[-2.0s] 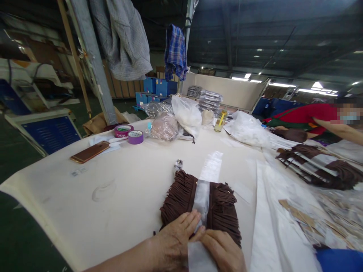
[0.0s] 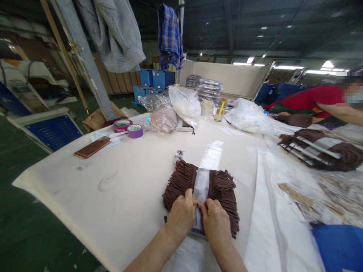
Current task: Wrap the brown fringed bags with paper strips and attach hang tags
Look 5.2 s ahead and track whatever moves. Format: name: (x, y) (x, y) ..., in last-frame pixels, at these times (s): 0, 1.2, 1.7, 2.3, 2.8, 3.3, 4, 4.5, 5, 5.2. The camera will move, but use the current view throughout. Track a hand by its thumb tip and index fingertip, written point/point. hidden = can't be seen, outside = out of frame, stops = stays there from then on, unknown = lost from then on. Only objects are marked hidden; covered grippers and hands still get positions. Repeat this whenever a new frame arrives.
left hand: (191, 203)/(194, 193) (200, 213)/(205, 209) (185, 236)/(188, 227) (179, 228)/(182, 228) (180, 230)/(182, 226) (191, 201)/(204, 191) (191, 201)/(197, 195) (194, 203)/(198, 197) (196, 203)/(197, 197) (198, 205)/(197, 197)
right hand: (203, 204)/(204, 210) (204, 205)/(195, 204) (204, 202)/(195, 202) (204, 203)/(195, 201) (204, 203)/(195, 202) (206, 204)/(195, 204) (203, 209)/(196, 205) (205, 203)/(210, 191) (205, 204)/(206, 196) (204, 203)/(205, 195)

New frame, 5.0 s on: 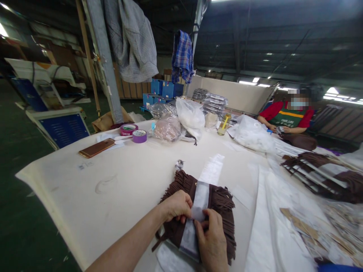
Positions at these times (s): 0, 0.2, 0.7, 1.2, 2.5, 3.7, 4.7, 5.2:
brown fringed bag: (199, 215) (199, 215) (198, 216) (198, 215) (199, 216) (197, 216) (191, 215) (188, 210)
white paper strip: (199, 210) (200, 209) (198, 212) (198, 208) (199, 209) (199, 202) (198, 208) (195, 204)
left hand: (192, 219)/(194, 212) (194, 221)/(193, 211) (189, 222)/(192, 216) (189, 225)/(191, 217) (188, 226)/(192, 220) (196, 238)/(199, 225) (187, 232)/(198, 225) (185, 230)/(195, 224)
right hand: (201, 220)/(203, 212) (200, 220)/(202, 211) (204, 214)/(204, 219) (202, 213)/(200, 215) (198, 213)/(199, 218) (198, 213)/(200, 218) outside outside

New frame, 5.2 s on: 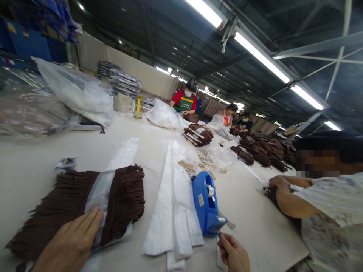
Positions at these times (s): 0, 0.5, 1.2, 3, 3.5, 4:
brown fringed bag: (88, 210) (100, 211) (100, 212) (98, 221) (103, 203) (96, 206)
white paper strip: (99, 198) (101, 196) (99, 197) (91, 222) (110, 188) (98, 204)
piece of clear tape: (218, 239) (112, 229) (100, 204) hidden hidden hidden
left hand: (84, 233)/(103, 217) (98, 230)/(106, 213) (106, 226)/(108, 213) (59, 235)/(49, 212) (105, 219)/(113, 192) (75, 174)/(82, 166)
right hand: (221, 237)/(221, 244) (118, 215)/(119, 227) (102, 198)/(104, 195) (137, 214)/(142, 205) (117, 209)/(126, 189) (131, 192)/(130, 182)

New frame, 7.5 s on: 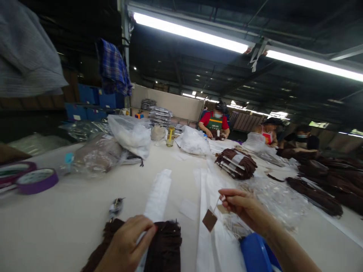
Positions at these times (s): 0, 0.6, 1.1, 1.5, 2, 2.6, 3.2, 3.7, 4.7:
brown fringed bag: (142, 248) (117, 265) (118, 254) (115, 250) (106, 250) (110, 248) (105, 246) (106, 249) (107, 252)
white paper strip: (142, 253) (140, 229) (135, 246) (138, 241) hidden hidden hidden hidden hidden
left hand: (154, 228)/(152, 238) (161, 237)/(162, 241) (130, 226)/(132, 232) (119, 221)/(120, 227) (103, 230)/(101, 243) (117, 208)/(115, 212) (116, 206)/(114, 211) (118, 208)/(116, 210) (110, 224)/(111, 229)

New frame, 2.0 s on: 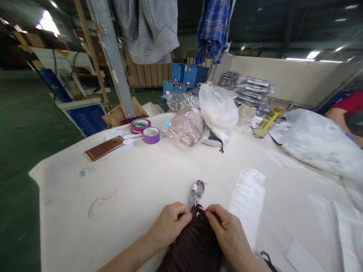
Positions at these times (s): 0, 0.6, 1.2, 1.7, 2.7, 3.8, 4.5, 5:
brown fringed bag: (195, 246) (195, 239) (191, 232) (190, 234) (189, 235) (187, 237) stops
brown hang tag with string: hidden hidden hidden hidden hidden (235, 231) (230, 226) (229, 224)
left hand: (189, 211)/(186, 223) (199, 192)/(196, 193) (199, 189)/(196, 192) (200, 192)/(197, 192) (191, 204)/(191, 209) (185, 203)/(187, 205) (182, 203)/(184, 205) (179, 204)/(182, 205)
right hand: (207, 210)/(205, 218) (207, 208)/(204, 214) (204, 204)/(201, 211) (203, 203)/(198, 209) (200, 202)/(197, 209) (200, 202)/(196, 205) (199, 202)/(196, 208) (195, 201)/(194, 207)

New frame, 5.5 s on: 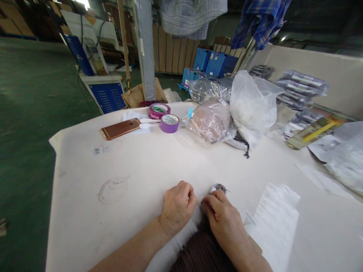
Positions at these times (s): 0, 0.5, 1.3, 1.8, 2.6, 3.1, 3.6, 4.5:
brown hang tag with string: (256, 248) hidden hidden hidden (241, 234) (239, 235) (240, 233) (231, 220)
left hand: (188, 193)/(191, 197) (205, 201)/(205, 200) (202, 205)/(207, 199) (204, 206)/(205, 203) (202, 198)/(198, 197) (205, 199)/(200, 199) stops
right hand: (207, 202)/(202, 205) (208, 200)/(206, 207) (208, 200)/(204, 204) (209, 197)/(205, 202) (240, 229)/(226, 212) (243, 225)/(221, 205) (240, 218)/(225, 210) (241, 229)/(234, 218)

